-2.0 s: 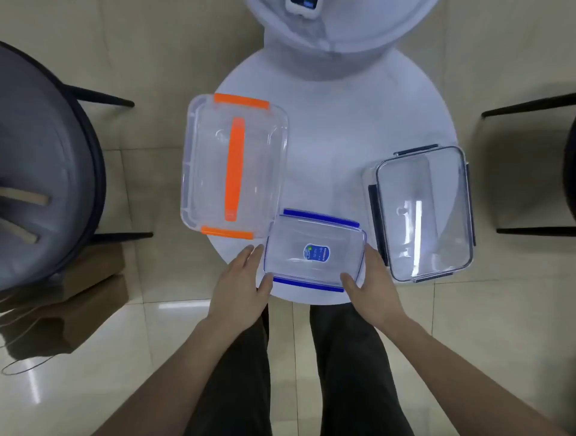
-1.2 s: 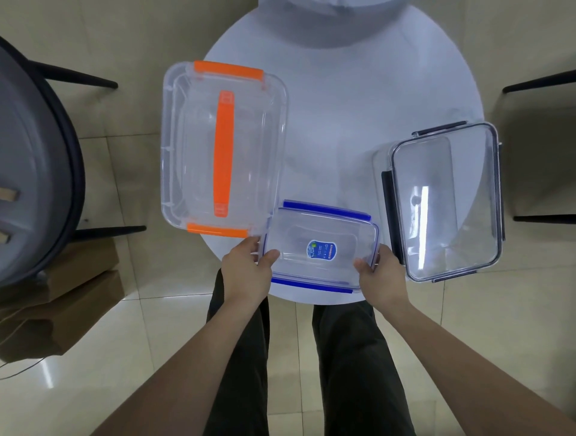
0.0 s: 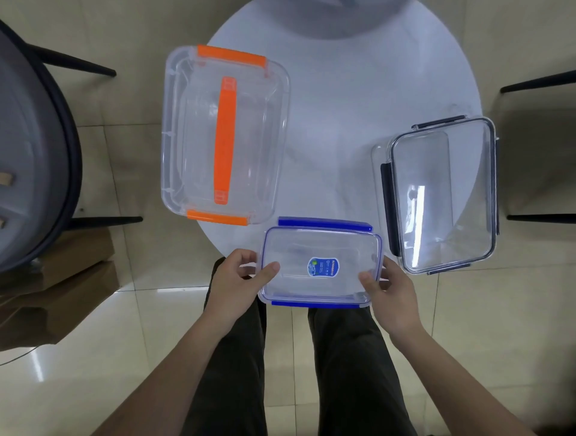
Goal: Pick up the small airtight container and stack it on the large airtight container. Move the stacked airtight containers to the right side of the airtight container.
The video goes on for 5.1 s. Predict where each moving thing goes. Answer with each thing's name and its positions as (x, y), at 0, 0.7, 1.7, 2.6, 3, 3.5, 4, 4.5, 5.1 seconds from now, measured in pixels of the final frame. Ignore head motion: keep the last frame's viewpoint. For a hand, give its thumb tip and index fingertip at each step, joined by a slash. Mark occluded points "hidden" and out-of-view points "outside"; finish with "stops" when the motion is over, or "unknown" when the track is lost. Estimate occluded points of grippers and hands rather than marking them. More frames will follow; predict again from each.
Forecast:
small clear container with blue latches: (320, 265) (338, 257) (339, 215) (206, 133) (206, 129) (216, 134) (212, 135) (214, 135) (220, 137)
left hand: (276, 263)/(260, 258) (291, 296)/(282, 264) (289, 225)/(280, 198) (159, 137)/(165, 142) (159, 121)/(162, 128) (167, 115)/(168, 120) (164, 118)/(167, 128) (159, 118)/(165, 126) (157, 116)/(171, 137)
right hand: (359, 269)/(369, 255) (390, 257)/(411, 234) (372, 212)/(372, 198) (232, 116)/(250, 118) (228, 112)/(254, 99) (237, 123)/(260, 123) (229, 119)/(258, 115) (239, 122)/(262, 117) (262, 116)/(285, 125)

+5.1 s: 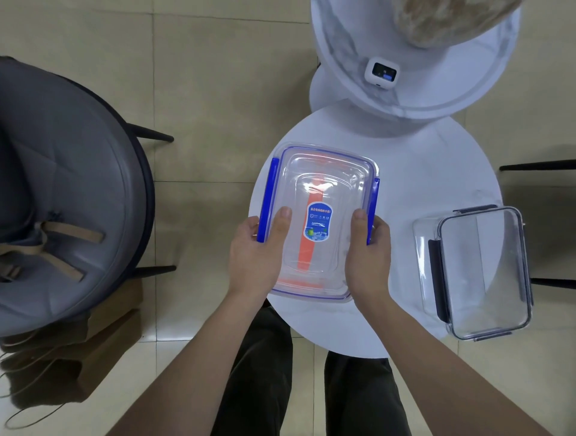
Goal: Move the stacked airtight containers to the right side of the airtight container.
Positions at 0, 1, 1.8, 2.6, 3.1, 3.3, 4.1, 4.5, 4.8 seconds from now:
small clear container with blue latches: (318, 222) (319, 228) (563, 285) outside outside outside outside outside outside
large clear container with orange handle: (311, 223) (315, 226) (515, 268) outside outside (571, 295) outside outside (563, 290)
left hand: (284, 210)/(271, 217) (294, 232)/(281, 230) (556, 307)/(457, 272) outside/(538, 301) outside/(524, 303) outside/(519, 300) outside/(525, 300) outside/(521, 301) (519, 307)/(485, 303)
right hand: (359, 210)/(363, 211) (352, 214)/(348, 221) outside/(570, 258) outside outside outside outside outside outside

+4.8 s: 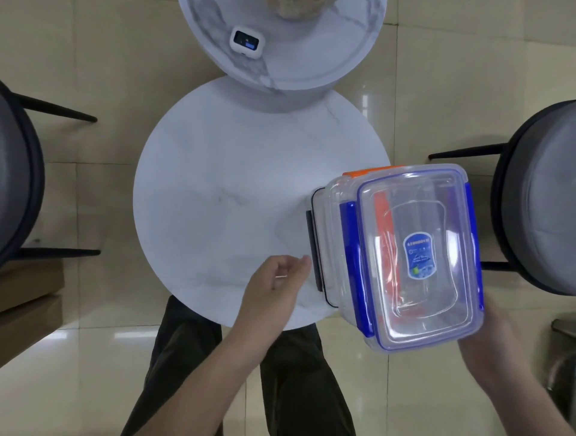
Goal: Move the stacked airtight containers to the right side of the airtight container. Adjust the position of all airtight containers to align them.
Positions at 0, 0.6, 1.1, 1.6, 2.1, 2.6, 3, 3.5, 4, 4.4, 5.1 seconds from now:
small clear container with blue latches: (418, 257) (418, 257) (418, 257) (428, 255) (438, 250) (421, 238) (393, 215) (385, 205) (390, 195) (403, 158) (431, 107)
large clear container with orange handle: (389, 249) (389, 249) (389, 249) (395, 245) (404, 241) (389, 229) (364, 213) (357, 204) (361, 196) (373, 165) (394, 124)
clear container with black latches: (363, 245) (363, 245) (363, 245) (365, 243) (366, 244) (356, 235) (336, 221) (331, 217) (333, 211) (341, 187) (356, 154)
left hand: (313, 254)/(308, 258) (292, 262)/(295, 247) (311, 263)/(323, 234) (300, 274)/(322, 242) (298, 260)/(328, 239) (288, 265)/(318, 235) (273, 272)/(301, 232) (269, 266)/(295, 226) (273, 257)/(300, 217) (277, 235)/(306, 197) (292, 200)/(324, 165)
right hand: (460, 296)/(444, 286) (307, 343)/(312, 317) (292, 301)/(319, 265) (295, 295)/(319, 263) (298, 294)/(323, 264) (294, 294)/(317, 260) (300, 304)/(314, 264) (298, 295)/(309, 253) (305, 284)/(315, 245) (315, 262)/(326, 220) (334, 232)/(340, 187)

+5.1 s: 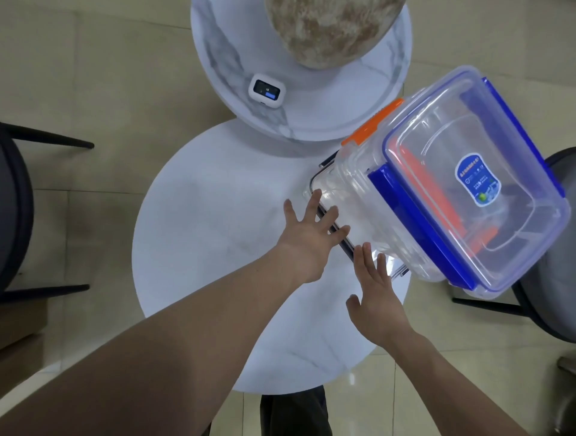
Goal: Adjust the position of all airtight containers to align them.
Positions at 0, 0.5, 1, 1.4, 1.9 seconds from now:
small clear container with blue latches: (475, 183) (490, 162) (494, 157) (489, 154) (489, 153)
large clear container with orange handle: (427, 189) (440, 173) (444, 172) (441, 171) (439, 170)
clear container with black latches: (374, 203) (385, 189) (390, 186) stops
left hand: (309, 257)/(344, 219) (320, 236)/(354, 205) (327, 223)/(361, 197) (332, 221)/(361, 196) (334, 224)/(362, 196)
right hand: (355, 294)/(362, 245) (361, 283)/(367, 231) (364, 284)/(369, 225) (364, 284)/(370, 225) (352, 279)/(369, 225)

